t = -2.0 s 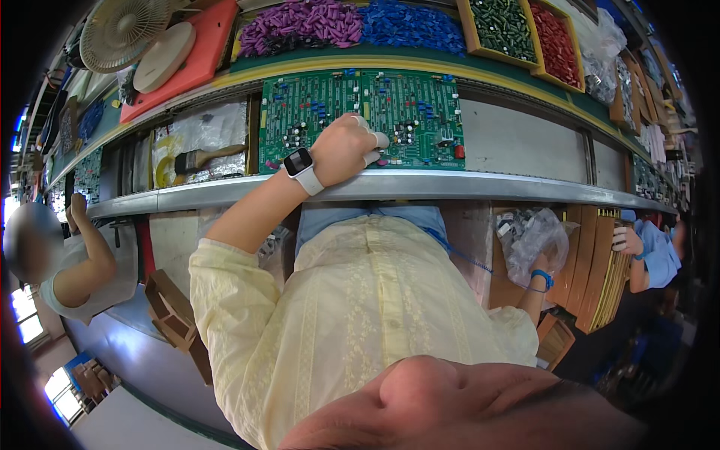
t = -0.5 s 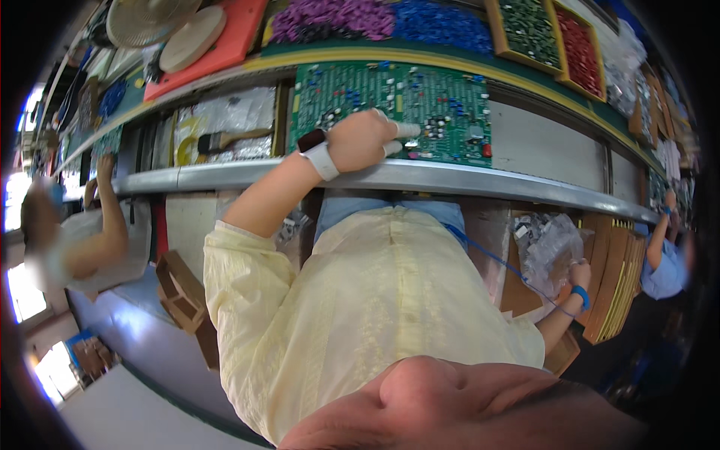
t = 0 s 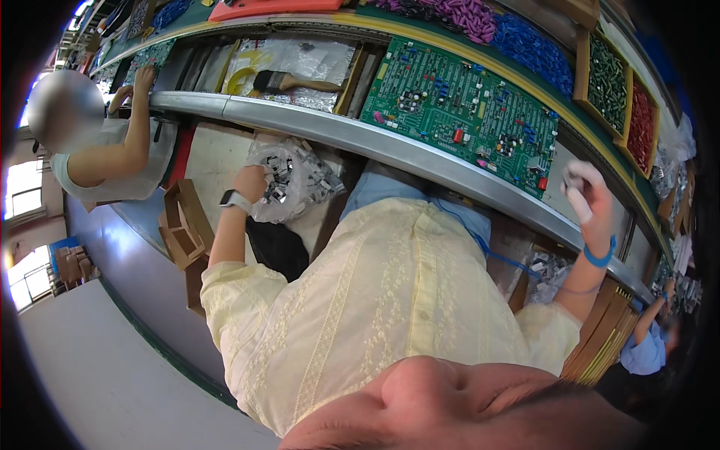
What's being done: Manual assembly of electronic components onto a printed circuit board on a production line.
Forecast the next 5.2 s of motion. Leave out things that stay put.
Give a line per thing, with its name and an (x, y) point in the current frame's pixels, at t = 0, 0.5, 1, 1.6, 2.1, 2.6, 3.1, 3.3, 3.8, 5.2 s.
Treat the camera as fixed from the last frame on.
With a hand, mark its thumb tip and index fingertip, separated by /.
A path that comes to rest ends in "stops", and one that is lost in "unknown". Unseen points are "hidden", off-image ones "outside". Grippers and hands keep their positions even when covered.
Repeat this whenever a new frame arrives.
silver finned heat sink: (574, 182) (450, 115) (454, 113) (452, 115) (446, 117) (463, 127) stops
silver finned heat sink: hidden hidden hidden hidden (340, 83) (365, 105) (366, 109) hidden hidden hidden
left hand: (266, 177)/(266, 174) (278, 173)/(279, 170) (281, 178)/(279, 169) (277, 180)/(275, 171) (350, 94)/(351, 76) (370, 114)/(374, 106) (370, 117)/(375, 108) (373, 119)/(378, 111) (377, 119)/(380, 112) (377, 134)/(378, 126)
right hand: (570, 193)/(573, 167) (457, 123)/(450, 106) (447, 123)/(449, 107) (445, 125)/(452, 114) (444, 131)/(446, 116) (463, 142)/(468, 113) (460, 148)/(463, 127) (460, 147)/(462, 126) (488, 102)/(487, 80) outside

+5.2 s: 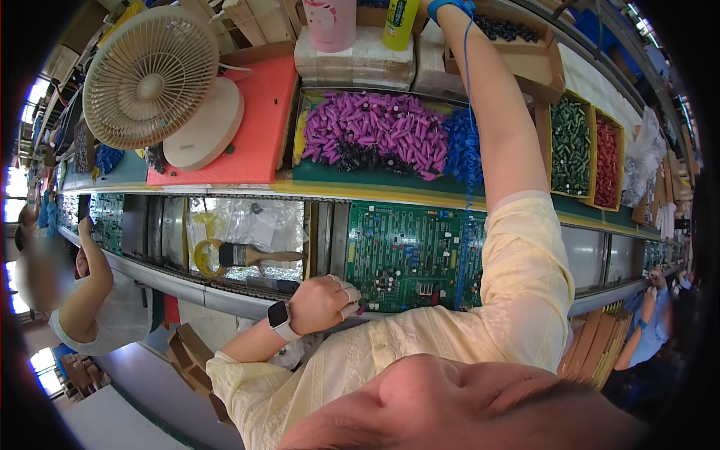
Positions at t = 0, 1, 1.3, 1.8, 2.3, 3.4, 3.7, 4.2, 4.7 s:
green circuit board: (433, 256) (433, 256) (433, 256) (433, 256) (433, 256) (487, 278) (529, 281) (599, 283) (628, 269)
left hand: (354, 307)/(353, 300) (358, 305)/(360, 296) (366, 300)/(367, 289) (360, 294)/(362, 281) (360, 301)/(361, 289) (396, 295)/(395, 286) (457, 289)/(459, 274) (449, 249)/(456, 236) (441, 246)/(441, 233)
right hand: (407, 24)/(408, 21) (509, 42)/(506, 41) (521, 278)/(521, 270) (521, 282)/(522, 277) (488, 317)/(495, 318) (384, 344)/(380, 326) (422, 328)/(433, 303) (545, 295)/(552, 286) (600, 276)/(603, 277)

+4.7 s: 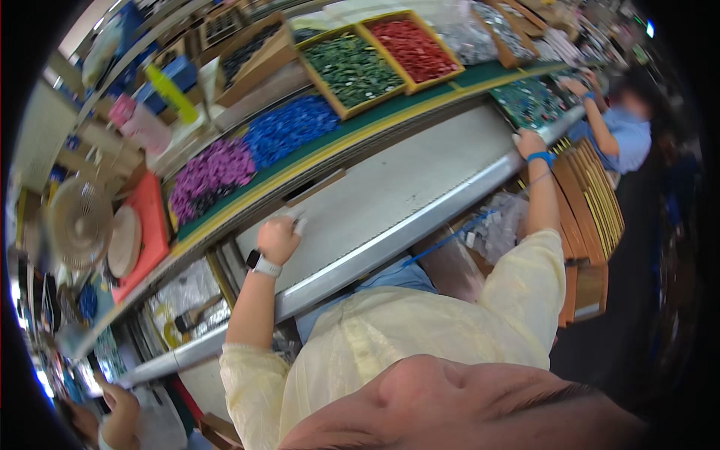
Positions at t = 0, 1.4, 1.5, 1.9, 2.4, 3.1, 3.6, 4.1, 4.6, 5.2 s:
green circuit board: (529, 102) (453, 207) stops
green circuit board: (109, 354) (109, 354) (109, 354) (109, 354) (109, 354) (109, 354) (148, 328) (155, 321) (182, 303) (227, 278)
silver finned heat sink: (299, 224) hidden hidden hidden hidden (303, 204) hidden hidden hidden hidden
left hand: (304, 221)/(301, 213) (315, 215)/(308, 217) (316, 215)/(309, 217) (315, 216)/(308, 218) (315, 216)/(309, 216) (310, 216)/(304, 214) (153, 331)/(145, 323) (146, 351)/(145, 350) (164, 336)/(157, 329) (219, 307)/(216, 297)
right hand: (514, 134)/(519, 134) (307, 162)/(300, 155) unknown

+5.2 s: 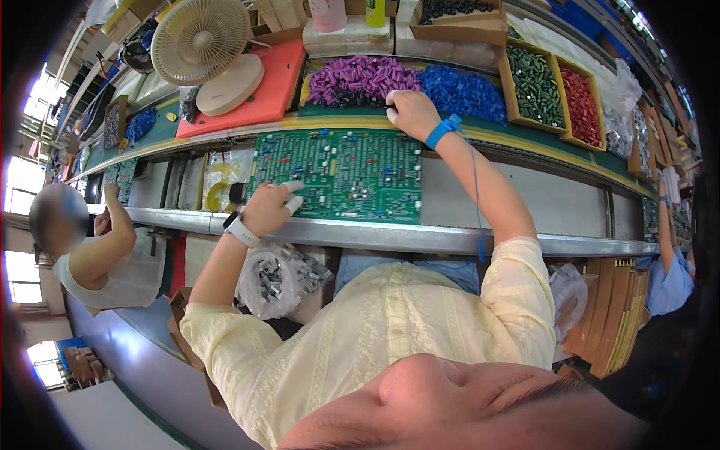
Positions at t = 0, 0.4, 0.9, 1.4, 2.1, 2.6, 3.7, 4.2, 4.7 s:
green circuit board: (335, 174) (355, 175) stops
left hand: (296, 197)/(297, 186) (320, 101)/(318, 94) (317, 100)/(314, 96) (316, 100)/(313, 96) (287, 157)/(294, 149) (326, 106)/(325, 98) (291, 177)/(294, 168) stops
right hand: (390, 112)/(392, 107) (389, 165)/(383, 161) (386, 180)/(383, 175) (386, 185)/(382, 179) (387, 178)/(384, 171) (387, 174)/(384, 167) (394, 165)/(391, 158) (471, 103)/(473, 92) (468, 105)/(468, 100)

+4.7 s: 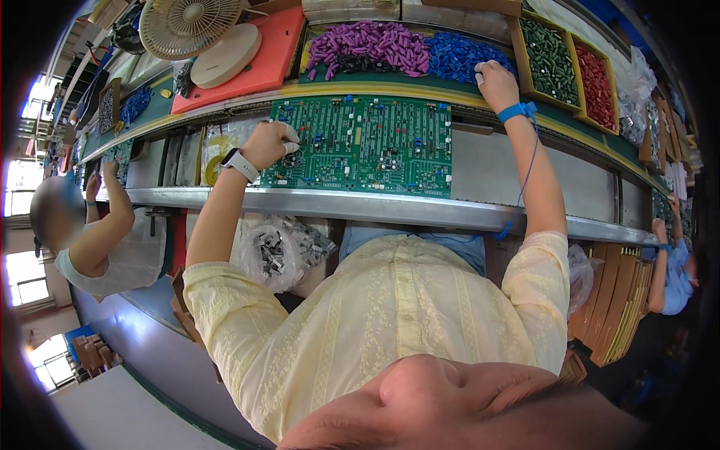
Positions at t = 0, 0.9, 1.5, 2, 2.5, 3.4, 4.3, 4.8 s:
purple capacitor: hidden hidden hidden hidden hidden (323, 69) (363, 134) (370, 158)
left hand: (294, 147)/(294, 141) (438, 78)/(436, 74) (425, 84)/(430, 78) (404, 129)/(403, 124) (407, 133)/(405, 132) (327, 75)/(320, 68) (358, 140)/(356, 130) (361, 160)/(368, 152)
right hand: (479, 75)/(478, 70) (450, 120)/(442, 111) (422, 136)/(416, 133) (428, 126)/(425, 117) (457, 80)/(455, 74) (416, 127)/(408, 122) (419, 128)/(413, 127) (420, 128)/(413, 125)

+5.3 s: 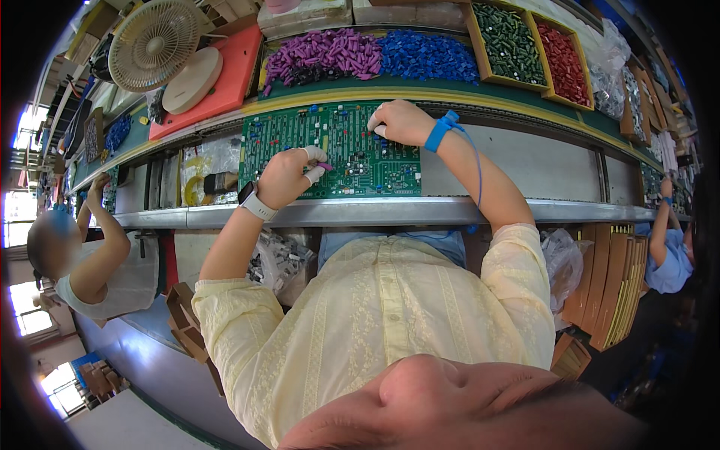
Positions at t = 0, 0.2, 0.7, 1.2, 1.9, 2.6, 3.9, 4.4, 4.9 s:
purple capacitor: (325, 166) (327, 175) (334, 190) (341, 193) (350, 190) stops
dark green capacitor: hidden hidden hidden hidden hidden hidden (519, 49) (395, 121) (378, 149)
left hand: (320, 171)/(322, 161) (322, 176)/(325, 169) (328, 191)/(331, 185) (334, 194)/(337, 188) (367, 126)/(369, 106) (372, 129)/(374, 114) (401, 147)/(415, 129) (385, 137)/(387, 124) (362, 160)/(362, 152)
right hand: (382, 131)/(371, 126) (403, 108)/(391, 98) (560, 84)/(563, 75) (567, 78)/(573, 79) (428, 183)/(423, 171) (426, 186)/(426, 168) (513, 49)/(511, 40) (393, 126)/(384, 116) (386, 153)/(380, 144)

